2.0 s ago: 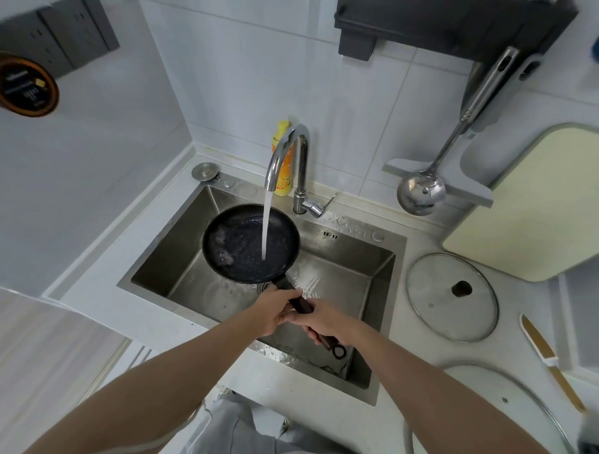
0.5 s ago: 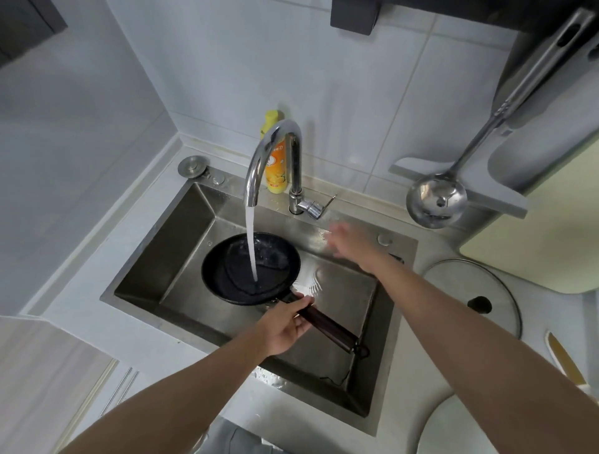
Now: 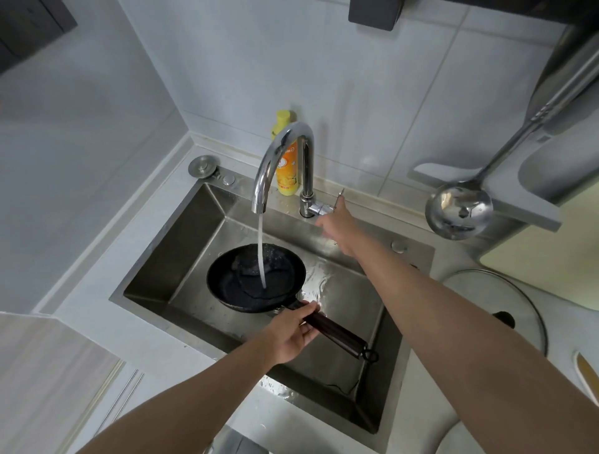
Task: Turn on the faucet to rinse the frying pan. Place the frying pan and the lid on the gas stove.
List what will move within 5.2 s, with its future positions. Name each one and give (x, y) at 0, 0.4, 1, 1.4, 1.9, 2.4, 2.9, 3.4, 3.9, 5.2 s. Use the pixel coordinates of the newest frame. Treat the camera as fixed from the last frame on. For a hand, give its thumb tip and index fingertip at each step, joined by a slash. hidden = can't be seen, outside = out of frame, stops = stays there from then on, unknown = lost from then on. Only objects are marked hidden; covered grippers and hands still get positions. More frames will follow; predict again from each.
small black frying pan with dark brown handle: (256, 278) (255, 284) (291, 301) (302, 301) (311, 324) (343, 374) outside hidden hidden hidden
small glass lid with dark knob: (496, 316) (496, 316) (496, 316) (488, 325) (472, 318) (404, 345) outside hidden hidden hidden
left hand: (319, 306)/(319, 309) (303, 302)/(301, 305) (333, 312)/(334, 322) (339, 320)/(331, 322) (337, 331)/(333, 332) (326, 350)/(323, 361) outside unknown
right hand: (319, 224)/(342, 195) (301, 311)/(306, 320) (349, 335)/(348, 350) (500, 331)/(504, 310) (489, 314)/(492, 302) (423, 341)/(427, 333) outside unknown

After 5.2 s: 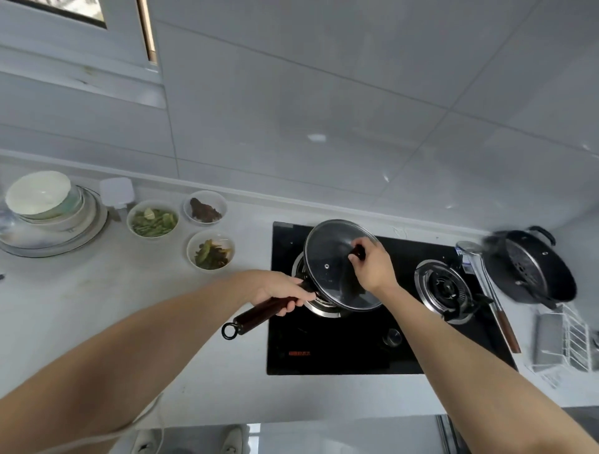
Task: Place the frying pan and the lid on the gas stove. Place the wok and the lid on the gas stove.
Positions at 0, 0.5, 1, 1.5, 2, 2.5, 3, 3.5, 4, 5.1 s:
left hand: (317, 300)/(307, 284) (308, 290)/(304, 289) (298, 290)/(297, 295) (282, 264)/(275, 272) outside outside outside outside outside outside
right hand: (352, 256)/(353, 246) (345, 255)/(346, 245) (348, 253)/(348, 243) (309, 226)/(324, 216) outside outside outside outside outside outside

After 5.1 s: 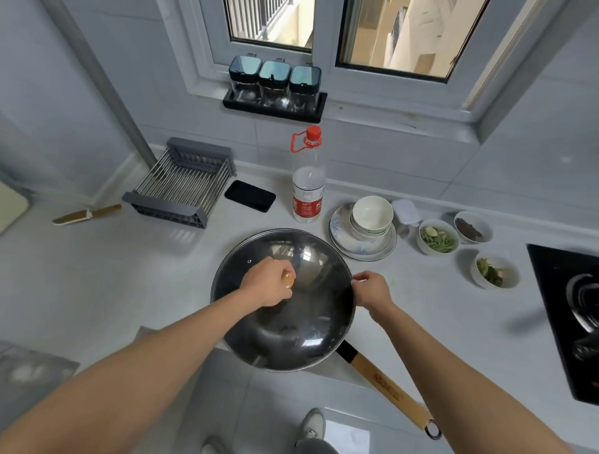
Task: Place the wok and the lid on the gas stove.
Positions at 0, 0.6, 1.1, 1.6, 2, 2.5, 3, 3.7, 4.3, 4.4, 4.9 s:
large glass lid with wooden knob: (284, 298) (282, 303) (268, 306) (265, 326) outside hidden hidden outside outside outside outside
large black wok with wooden handle: (284, 302) (281, 299) (268, 306) (264, 330) outside hidden hidden outside outside outside outside
left hand: (289, 292)/(293, 276) (342, 353)/(329, 369) (327, 361)/(320, 380) (335, 423)/outside outside unknown
right hand: (354, 284)/(351, 282) (363, 380)/(372, 391) (304, 429)/(309, 430) outside outside unknown

